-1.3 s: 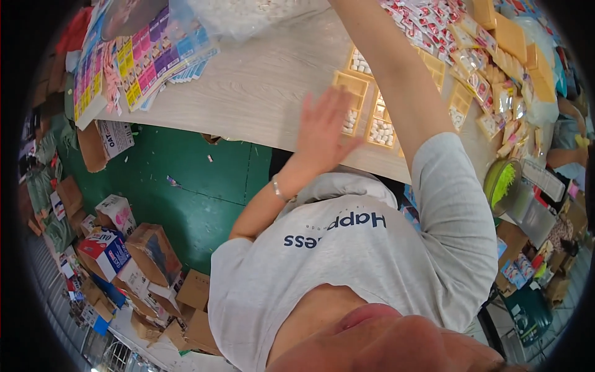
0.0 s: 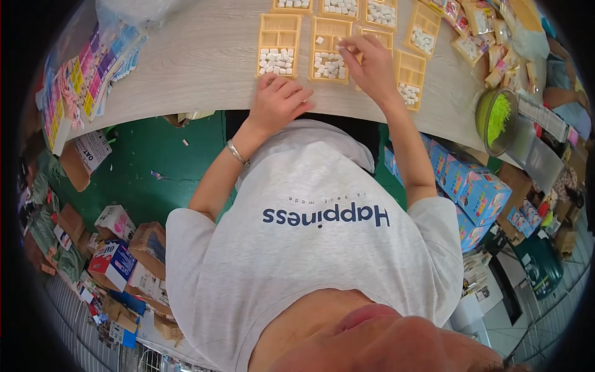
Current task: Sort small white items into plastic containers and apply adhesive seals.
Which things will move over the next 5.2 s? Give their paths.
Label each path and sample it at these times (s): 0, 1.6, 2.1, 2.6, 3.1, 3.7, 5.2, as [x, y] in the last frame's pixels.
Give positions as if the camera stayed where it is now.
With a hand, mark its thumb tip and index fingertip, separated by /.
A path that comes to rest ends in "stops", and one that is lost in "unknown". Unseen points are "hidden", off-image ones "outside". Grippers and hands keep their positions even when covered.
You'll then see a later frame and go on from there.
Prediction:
few small white pieces: hidden hidden [358, 22] [373, 82] [373, 82] [373, 82] hidden
left hand: [311, 103]/[308, 93] [340, 100]/[332, 58] [335, 95]/[332, 54] [339, 39]/[329, 25] [366, 76]/[363, 69] [313, 47]/[308, 40] [357, 66]/[368, 45]
right hand: [341, 50]/[340, 44] [325, 26]/[328, 26] [364, 32]/[366, 31] [387, 78]/[390, 71] [380, 96]/[387, 90] outside [366, 65]/[366, 59]

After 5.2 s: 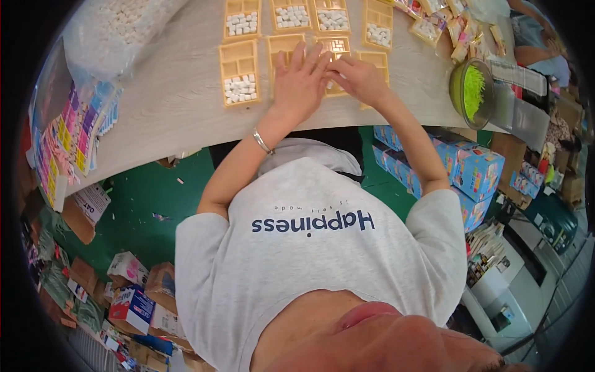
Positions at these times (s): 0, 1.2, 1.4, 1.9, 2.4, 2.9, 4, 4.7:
left hand: [321, 76]/[327, 53] [349, 106]/[339, 69] [354, 113]/[351, 75] [349, 113]/[350, 74] [374, 125]/[380, 88] [368, 121]/[366, 79] [142, 15]/[128, 7] [150, 12]/[134, 4]
right hand: [329, 74]/[329, 68] [375, 60]/[366, 59] [362, 75]/[359, 70] [390, 95]/[390, 87] [385, 96]/[386, 92] [383, 95]/[383, 92] outside outside

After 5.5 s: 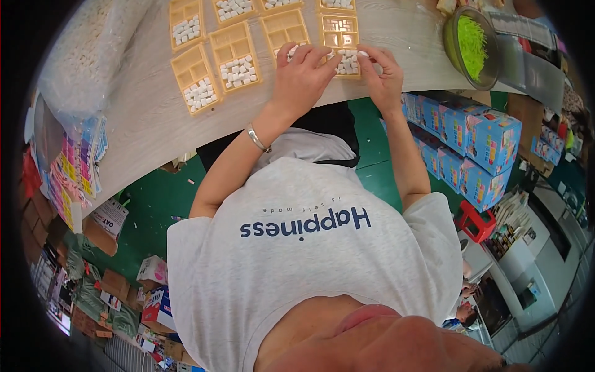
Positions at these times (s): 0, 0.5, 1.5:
handful of small white pieces: [370, 62] [351, 64] hidden
left hand: [329, 71]/[334, 62] [326, 60]/[334, 55] [319, 85]/[304, 47]
right hand: [360, 57]/[359, 46] [349, 66]/[349, 57] [336, 55]/[337, 49]

